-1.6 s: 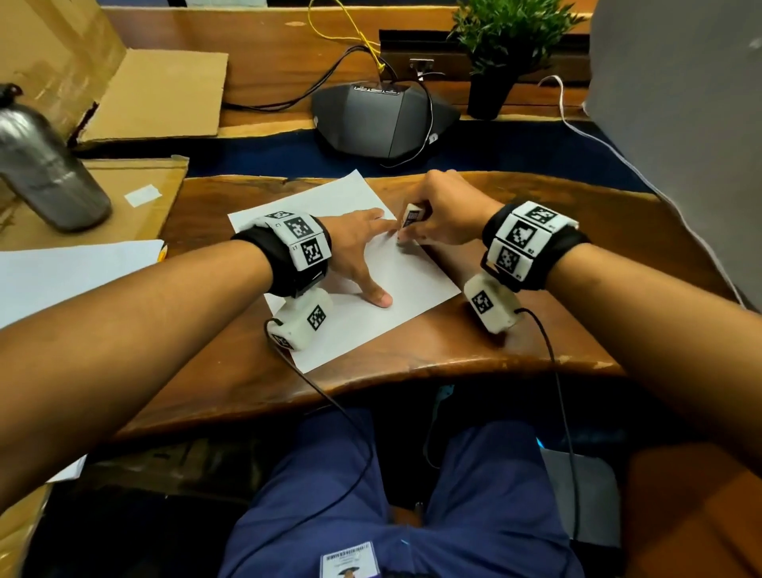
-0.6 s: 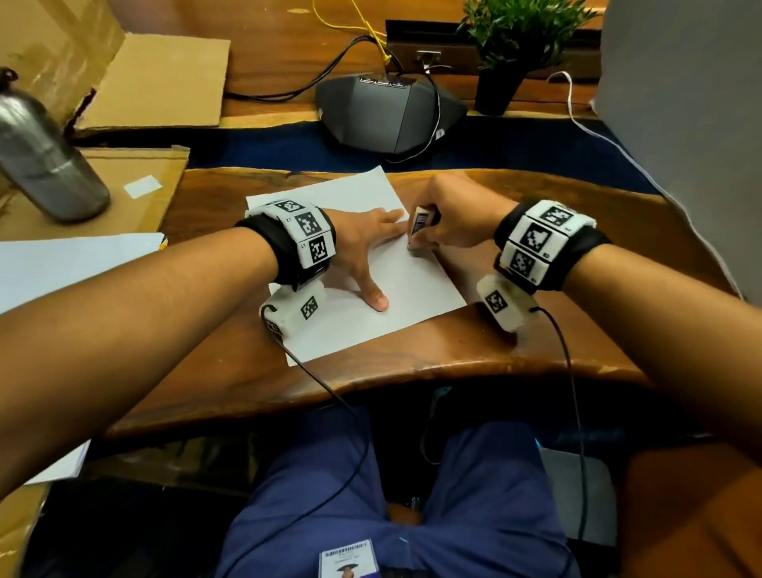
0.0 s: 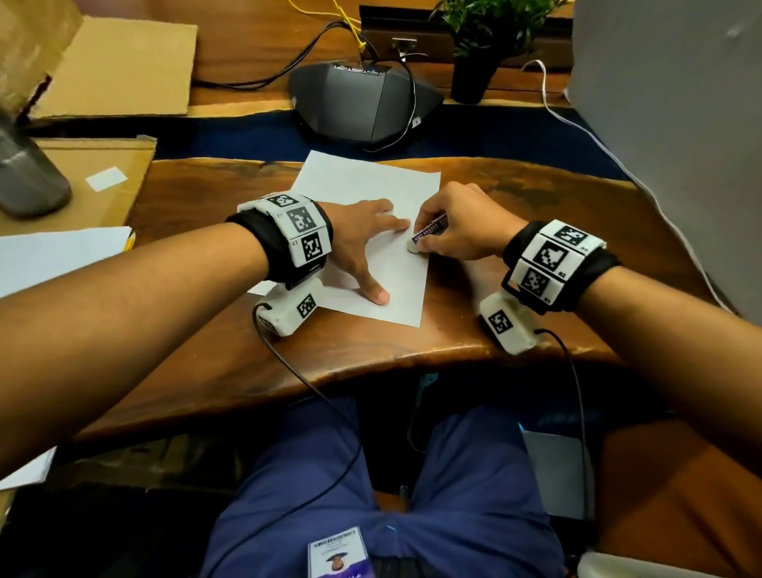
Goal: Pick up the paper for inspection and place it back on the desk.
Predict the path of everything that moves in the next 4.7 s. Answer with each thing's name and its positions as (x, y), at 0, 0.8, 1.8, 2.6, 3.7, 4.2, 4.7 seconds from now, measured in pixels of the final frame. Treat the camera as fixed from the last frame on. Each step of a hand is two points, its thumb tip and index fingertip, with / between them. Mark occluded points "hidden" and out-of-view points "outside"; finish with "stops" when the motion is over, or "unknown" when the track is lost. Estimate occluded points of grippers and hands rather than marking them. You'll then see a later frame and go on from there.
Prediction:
white eraser in blue sleeve: (430, 231) (405, 258) (415, 229) (420, 225) (397, 241) (389, 263) (432, 213)
left hand: (387, 300)/(405, 221) (381, 306)/(404, 222) (381, 308)/(403, 222) (354, 297)/(394, 215) (355, 300)/(398, 218) (353, 298)/(395, 217) (363, 279)/(356, 219)
right hand: (412, 243)/(417, 236) (392, 272)/(398, 267) (402, 242)/(409, 240) (407, 231)/(418, 227) (390, 250)/(394, 247) (380, 273)/(385, 268) (418, 229)/(419, 221)

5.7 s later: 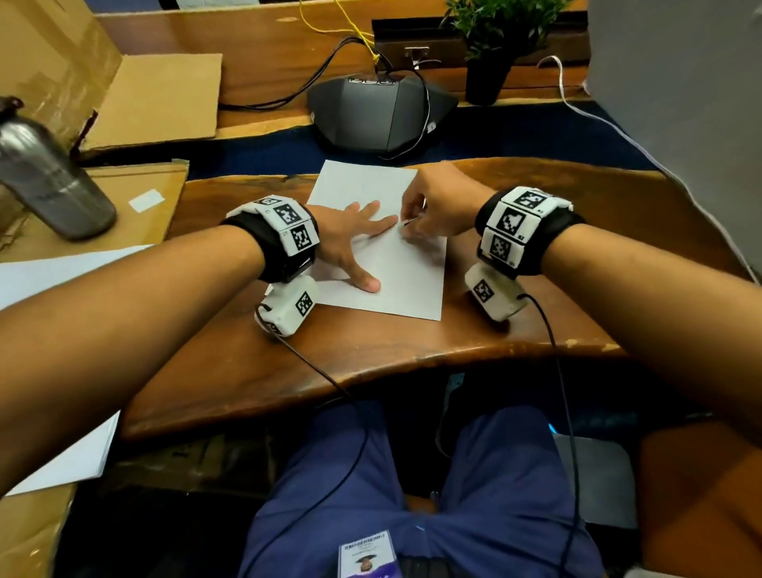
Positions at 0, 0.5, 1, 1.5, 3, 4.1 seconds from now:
white eraser in blue sleeve: (410, 223) (391, 236) (424, 205) (438, 216) (435, 247) (434, 245)
left hand: (378, 287)/(392, 213) (378, 288)/(390, 220) (376, 293)/(390, 212) (445, 328)/(436, 257) (411, 237)/(383, 217) (345, 183)/(338, 172)
right hand: (402, 230)/(408, 223) (385, 244)/(389, 239) (419, 214)/(425, 209) (433, 226)/(436, 218) (421, 265)/(426, 257) (429, 266)/(434, 254)

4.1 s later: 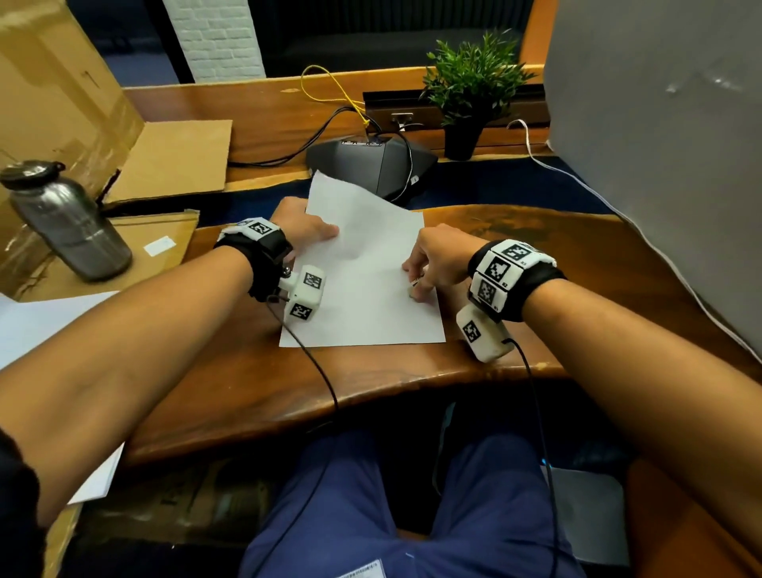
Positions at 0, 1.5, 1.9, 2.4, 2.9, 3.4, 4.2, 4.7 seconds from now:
white paper sheet: (363, 265) (423, 120) (391, 117) (347, 171) (311, 259) (322, 272) (315, 190) (306, 141)
white eraser in blue sleeve: (417, 281) (483, 193) (490, 156) (438, 212) (388, 248) (374, 312) (423, 227) (419, 177)
left hand: (338, 229)/(332, 220) (378, 103)/(378, 97) (363, 101)/(365, 94) (303, 143)/(300, 135) (275, 227)/(274, 225) (281, 256)/(271, 249) (275, 178)/(274, 171) (253, 107)/(249, 105)
right hand: (413, 300)/(417, 289) (463, 185)/(464, 191) (469, 144)/(471, 146) (417, 206)/(420, 208) (384, 249)/(396, 255) (376, 321)/(370, 318) (422, 223)/(436, 231) (418, 149)/(419, 155)

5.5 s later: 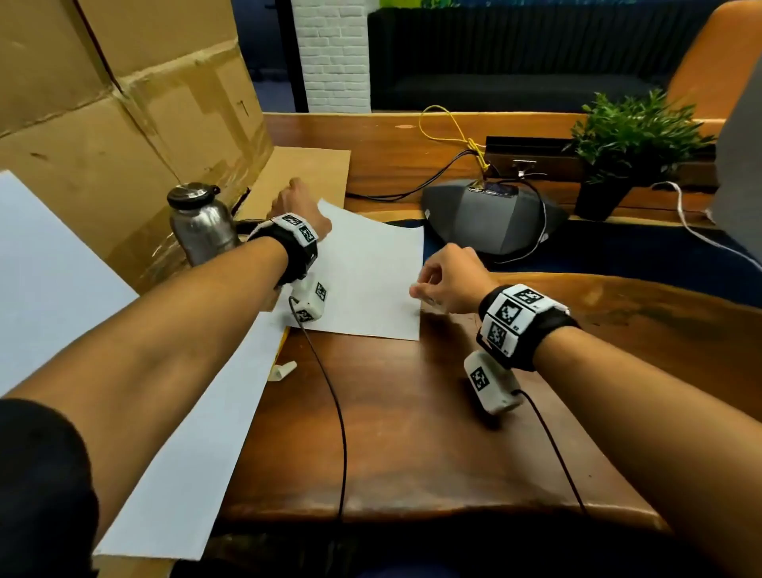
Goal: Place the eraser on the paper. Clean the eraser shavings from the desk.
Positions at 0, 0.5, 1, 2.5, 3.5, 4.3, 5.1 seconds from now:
white eraser in blue sleeve: (423, 292) (386, 286) hidden (398, 289) stops
left hand: (323, 220)/(304, 200) (360, 322)/(361, 269) (436, 351)/(432, 286) (659, 446)/(617, 355) (688, 373)/(639, 317) (646, 376)/(581, 308) (694, 461)/(576, 359)
right hand: (409, 289)/(420, 292) (386, 289)/(392, 273) (613, 389)/(594, 359) outside outside outside outside

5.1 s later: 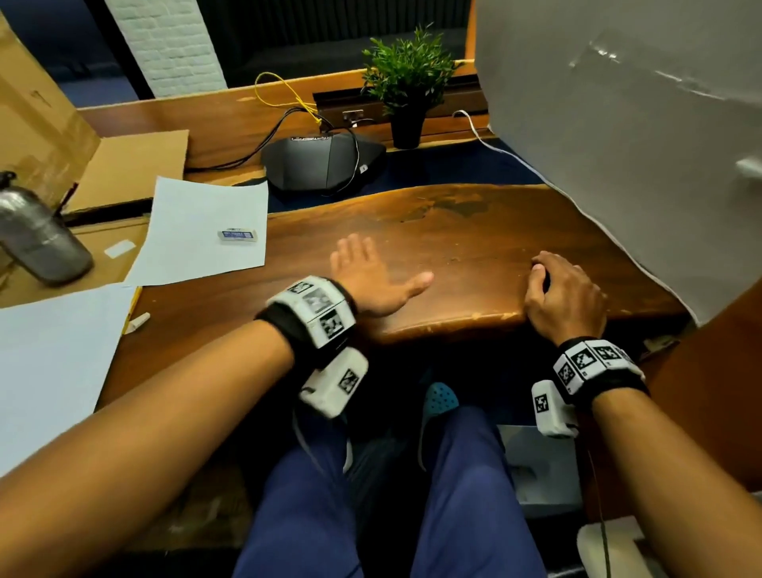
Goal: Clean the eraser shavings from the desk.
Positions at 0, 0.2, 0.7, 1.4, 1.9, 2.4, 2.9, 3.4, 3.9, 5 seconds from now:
small white waste bin: (539, 470) (539, 470) (539, 470) (539, 470) (539, 470) (539, 470) (539, 470) (539, 470) (539, 470) (505, 494)
left hand: (429, 276)/(366, 241) (430, 316)/(358, 279) (385, 257)/(341, 235) (418, 252)/(393, 226) (512, 283)/(489, 243) (405, 243)/(375, 217) (513, 256)/(488, 228) (505, 260)/(475, 233) (405, 351)/(383, 286) (415, 343)/(409, 273)
right hand: (539, 268)/(536, 261) (540, 267)/(537, 262) (539, 266)/(537, 263) (539, 265)/(538, 264) (553, 254)/(545, 258) (551, 256)/(542, 265) (553, 257)/(545, 261) (555, 257)/(544, 261) (542, 298)/(543, 326) (476, 533)/(477, 510)

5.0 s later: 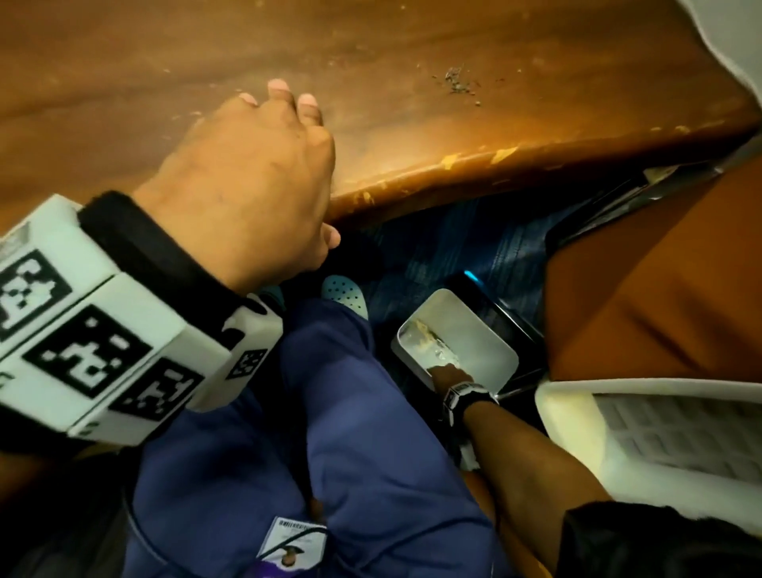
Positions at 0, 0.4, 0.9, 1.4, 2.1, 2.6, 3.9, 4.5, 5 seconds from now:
small white waste bin: (457, 348) (423, 335) (452, 288) (446, 315) (479, 328) (490, 336) (491, 342) (493, 339) (482, 334)
left hand: (346, 224)/(315, 80) (340, 229)/(305, 94) (351, 259)/(308, 86) (469, 278)/(473, 77) (520, 234)/(545, 149) (547, 258)/(572, 167) (545, 220)/(540, 74) (540, 239)/(552, 67) (305, 137)/(219, 56)
right hand: (430, 387)/(430, 365) (452, 353)/(444, 339) (493, 303)/(483, 287) (487, 288)/(471, 264) (554, 290)/(537, 270) (565, 295)/(553, 265) (573, 301)/(578, 271) (567, 301)/(561, 270) (557, 303)/(542, 272)

